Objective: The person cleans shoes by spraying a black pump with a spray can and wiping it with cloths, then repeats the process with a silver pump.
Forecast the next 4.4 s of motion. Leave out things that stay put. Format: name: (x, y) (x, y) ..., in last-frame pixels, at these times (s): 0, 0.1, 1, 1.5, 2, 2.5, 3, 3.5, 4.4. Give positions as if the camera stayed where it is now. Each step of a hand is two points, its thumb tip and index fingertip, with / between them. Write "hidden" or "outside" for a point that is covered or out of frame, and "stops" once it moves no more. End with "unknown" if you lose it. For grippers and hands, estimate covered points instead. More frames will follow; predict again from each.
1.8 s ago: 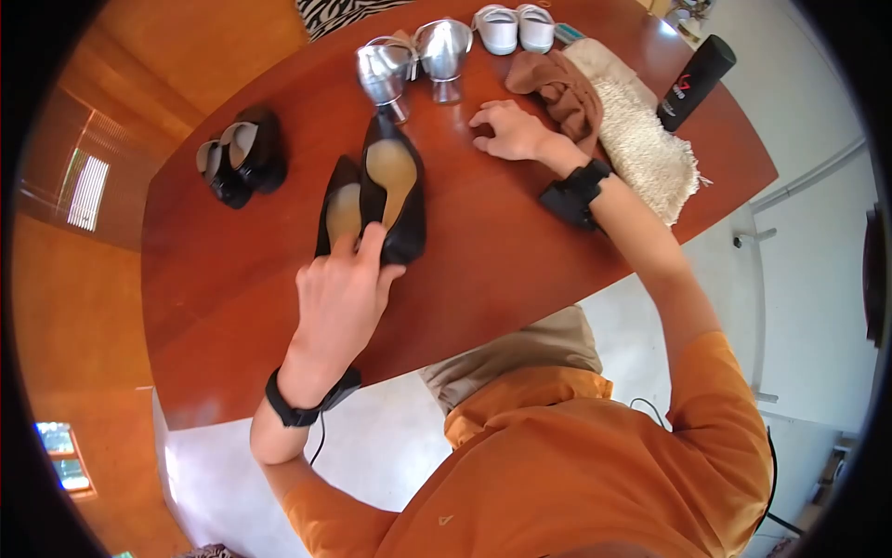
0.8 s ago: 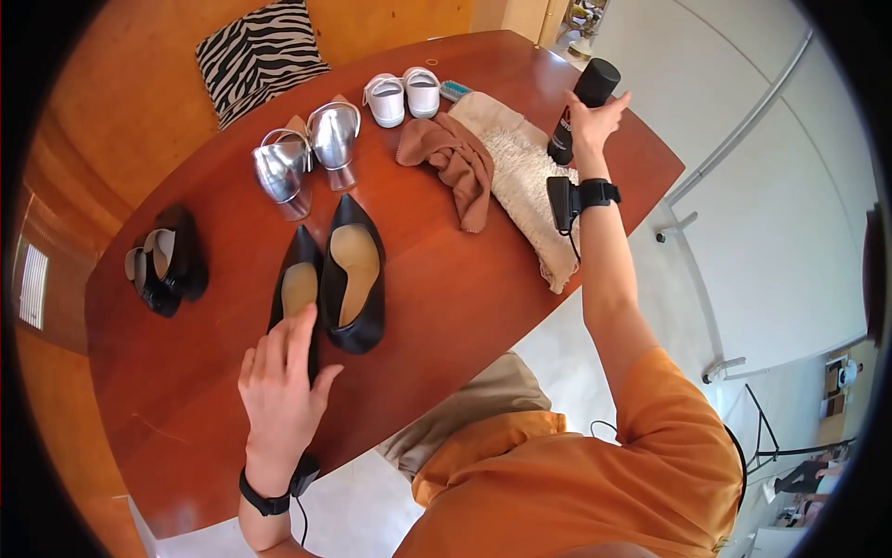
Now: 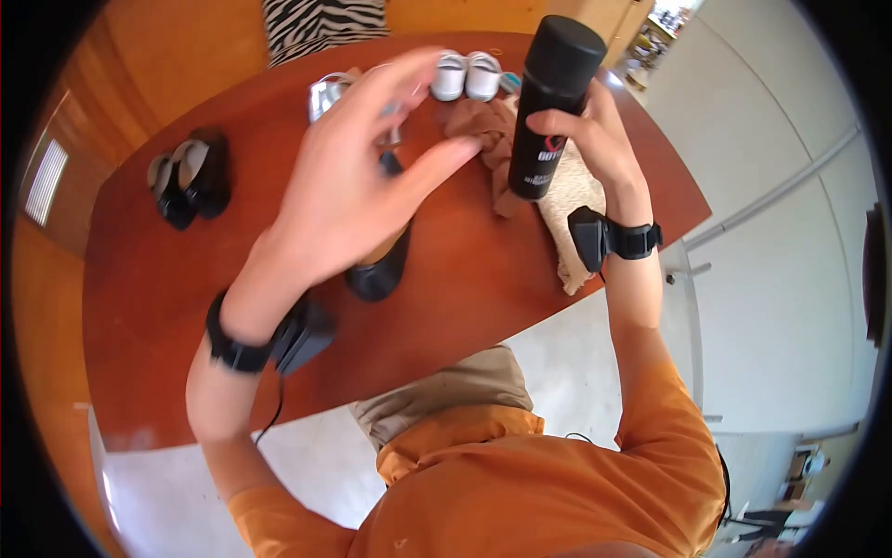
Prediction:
black pointed pump: (381, 259) (381, 259) (381, 259) (381, 259) (381, 259) (381, 259) (368, 204) (353, 214) (340, 212)
black spray can: (546, 128) (505, 150) (504, 145) (471, 155) (476, 155) (486, 155) (492, 224) (495, 210) (500, 208)
black spray can cap: (564, 50) (513, 67) (297, 137) (241, 224) (248, 238) stops
left hand: (464, 151)/(440, 64) (482, 91)/(445, 25) (327, 150)/(280, 121) (247, 217)/(228, 205) (259, 244)/(235, 222) (294, 256)/(264, 204) (356, 238)/(333, 220) (342, 245)/(321, 227) (347, 254)/(316, 228)
right hand: (536, 119)/(531, 80) (491, 148)/(487, 100) (495, 129)/(490, 92) (458, 136)/(497, 70) (463, 137)/(501, 72) (469, 142)/(492, 63) (481, 238)/(457, 162) (476, 220)/(455, 145) (479, 215)/(461, 142)

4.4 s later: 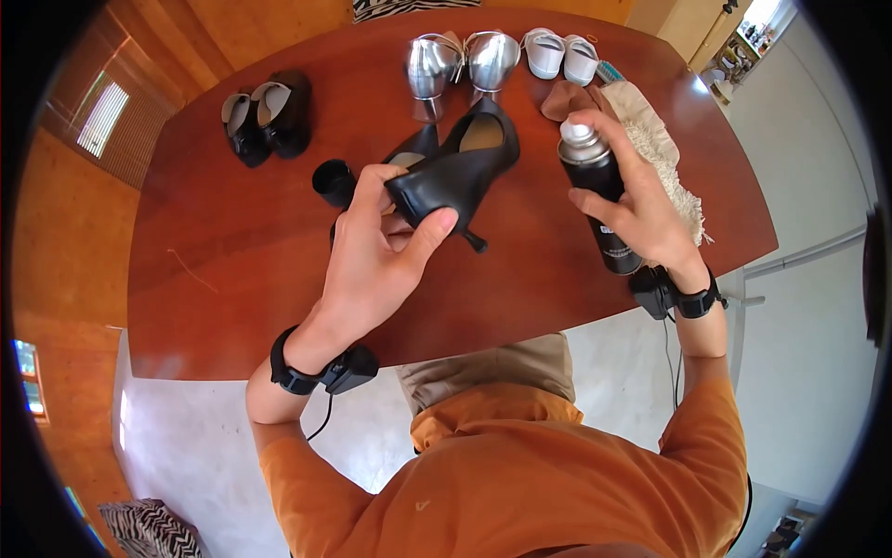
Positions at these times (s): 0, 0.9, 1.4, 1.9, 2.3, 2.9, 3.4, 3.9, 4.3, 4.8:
black pointed pump: (459, 166) (484, 192) (483, 187) (487, 177) (466, 173) (469, 161) (472, 162) (483, 197) (473, 177) (476, 179)
black spray can: (601, 195) (560, 195) (578, 202) (604, 185) (599, 183) (576, 207) (610, 191) (549, 184) (587, 197) (666, 161)
left hand: (447, 212)/(415, 180) (439, 268)/(479, 209) (463, 244)/(445, 184) (463, 241)/(440, 179) (446, 211)/(416, 166) (459, 197)/(425, 157) (458, 210)/(432, 163) (472, 237)/(495, 194) (468, 225)/(459, 177) (460, 245)/(450, 197)
right hand: (581, 198)/(574, 122) (556, 218)/(518, 142) (564, 212)/(531, 130) (584, 167)/(577, 98) (576, 166)/(569, 102) (561, 216)/(541, 140) (595, 177)/(588, 102) (543, 208)/(518, 125) (575, 225)/(558, 143) (655, 153)/(696, 80)

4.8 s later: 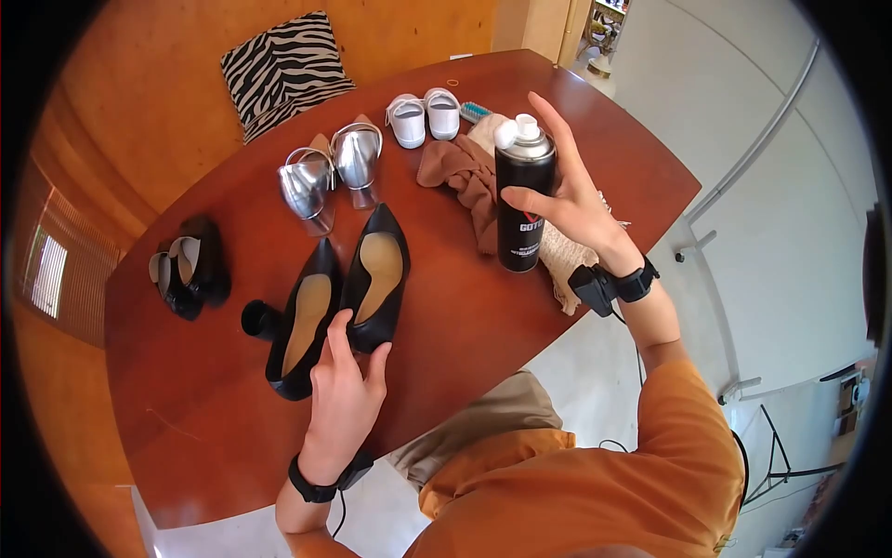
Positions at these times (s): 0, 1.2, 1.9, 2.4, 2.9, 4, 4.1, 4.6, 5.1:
black spray can: (523, 198) (615, 138) (594, 139) (594, 139) (593, 138) (596, 138) stops
black spray can cap: (259, 319) (259, 319) (259, 319) (259, 319) (262, 316) (469, 293) (459, 277) (447, 284) (447, 284)
brown cloth: (463, 177) (463, 177) (463, 177) (463, 177) (463, 177) (463, 177) (466, 180) (516, 172) (602, 85)
left hand: (374, 349)/(347, 313) (259, 350)/(233, 305) (271, 328)/(251, 293) (259, 328)/(239, 289) (264, 341)/(253, 318) (467, 326)/(461, 316) (462, 309)/(455, 297) (528, 197)/(478, 126) (593, 79)/(593, 38)
right hand: (508, 198)/(527, 100) (623, 131)/(630, 96) (598, 124)/(604, 101) (590, 129)/(619, 101) (591, 130)/(606, 108) (484, 173)/(488, 149) (465, 181)/(469, 149) (511, 148)/(502, 127) (592, 131)/(622, 109)

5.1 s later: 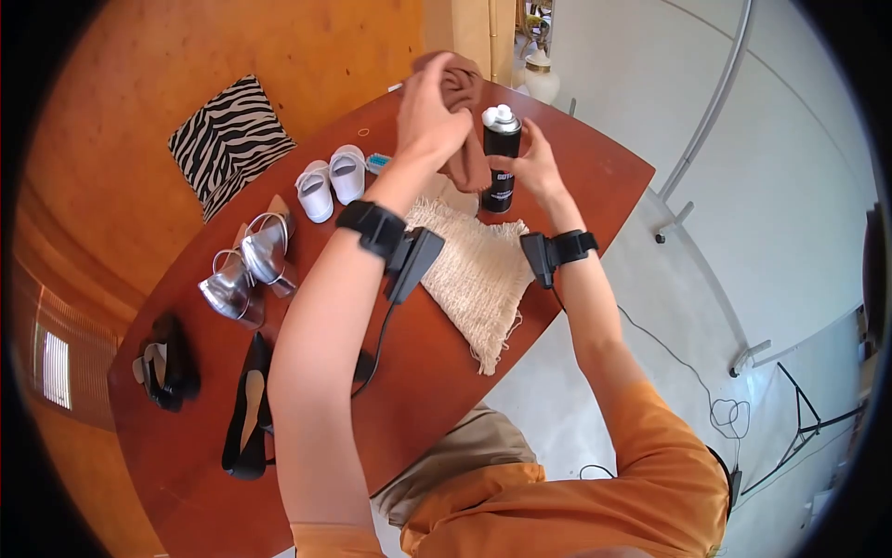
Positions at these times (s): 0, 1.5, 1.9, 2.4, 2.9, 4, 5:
black spray can: (499, 160) (501, 171) (496, 164) (445, 185) stops
black spray can cap: (364, 365) (364, 365) (364, 365) (364, 365) (364, 365) (364, 365) (496, 101)
brown cloth: (460, 114) (481, 193) (460, 185) (348, 214) (351, 196) (356, 272) (356, 272)
left hand: (457, 106)/(446, 57) (492, 160)/(507, 135) (453, 150)/(479, 125) (311, 216)/(327, 167) (291, 220)/(299, 215) (288, 451)/(251, 416) (275, 426)/(243, 398)
right hand: (487, 160)/(524, 119) (486, 152)/(494, 129) (485, 156)/(493, 133) (434, 156)/(438, 128) (345, 189)/(349, 176) (362, 259)/(351, 232) (498, 114)/(493, 79)

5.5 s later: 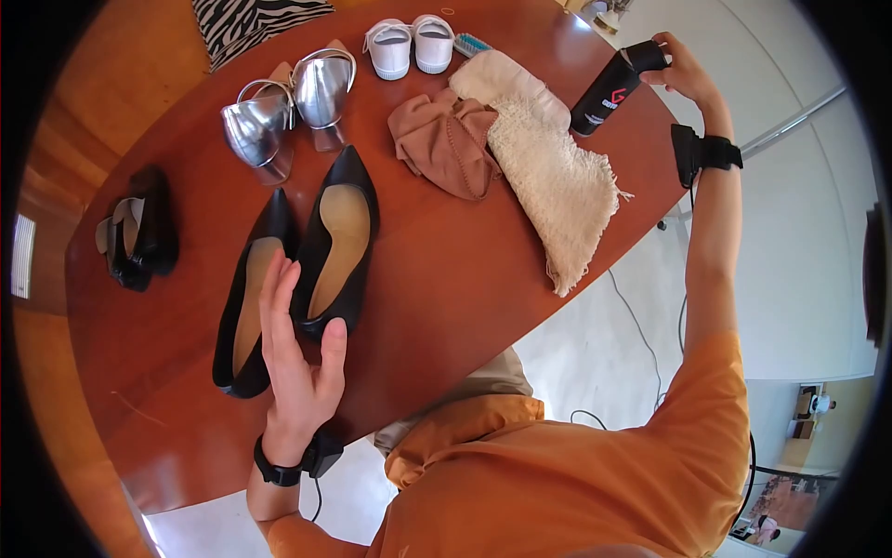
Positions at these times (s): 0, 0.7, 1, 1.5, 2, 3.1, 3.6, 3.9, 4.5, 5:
black pointed pump: (336, 240) (336, 240) (336, 240) (336, 240) (335, 246) (339, 226) (337, 229) (334, 229) (320, 220) (309, 220)
brown cloth: (445, 142) (445, 142) (445, 142) (445, 142) (436, 139) (437, 171) stops
cream knitted fringed cloth: (562, 188) (562, 188) (562, 188) (562, 188) (562, 188) (556, 192) (567, 194) (542, 129) (463, 116) (511, 129)
left hand: (333, 320)/(294, 265) (322, 315)/(295, 262) (327, 323)/(294, 268) (341, 330)/(290, 273) (345, 318)/(284, 267) (314, 294)/(281, 256) (332, 305)/(299, 259) (329, 302)/(296, 256) (300, 279)/(286, 255) (290, 277)/(273, 251)
right hand: (642, 71)/(648, 38) (635, 63)/(634, 29) (632, 63)/(635, 28) (630, 36)/outside (415, 162)/(406, 105) (502, 143)/(522, 117) (548, 145)/(552, 140) (577, 56)/(563, 48) (487, 66)/(480, 43) (525, 70)/(521, 34)

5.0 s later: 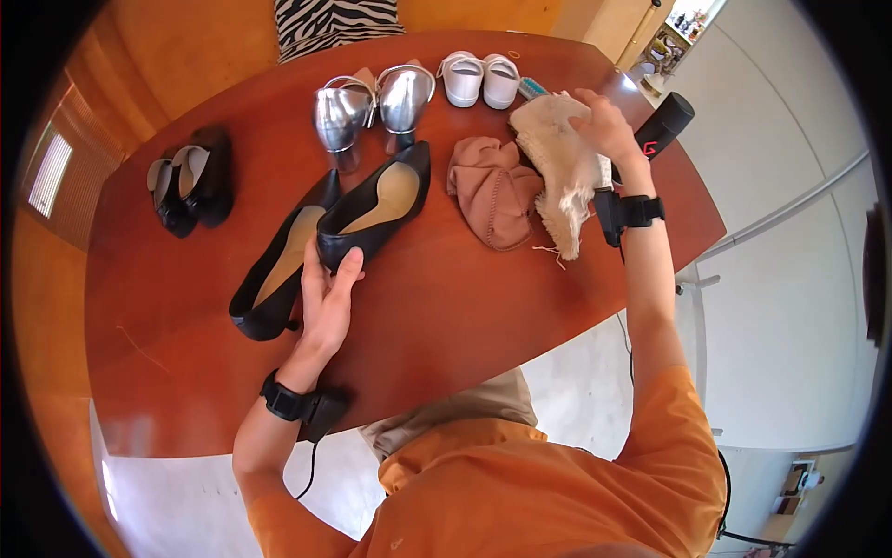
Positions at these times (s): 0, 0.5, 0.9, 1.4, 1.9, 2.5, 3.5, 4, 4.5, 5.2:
black pointed pump: (376, 206) (376, 205) (374, 209) (343, 223) (312, 239) (355, 246) (409, 289) (392, 265) (377, 241) (390, 237)
beige polishing pad: hidden (536, 146) (582, 60) (373, 221) (395, 216) (430, 201) (433, 200) (383, 277) (475, 198) (449, 159)
left hand: (355, 247)/(337, 225) (348, 245)/(338, 226) (339, 232)/(347, 233) (317, 238)/(349, 221) (287, 235)/(351, 228) (312, 249)/(353, 236) (397, 336)/(340, 226) (371, 309)/(345, 252) (356, 274)/(347, 253) (384, 302)/(349, 239)
right hand: (577, 118)/(578, 87) (520, 130)/(522, 126) (632, 44)/(629, 49) (377, 313)/(348, 259) (407, 270)/(357, 247) (425, 242)/(404, 206) (464, 227)/(422, 228) (422, 328)/(359, 326) (464, 225)/(440, 179) (453, 182)/(426, 159)

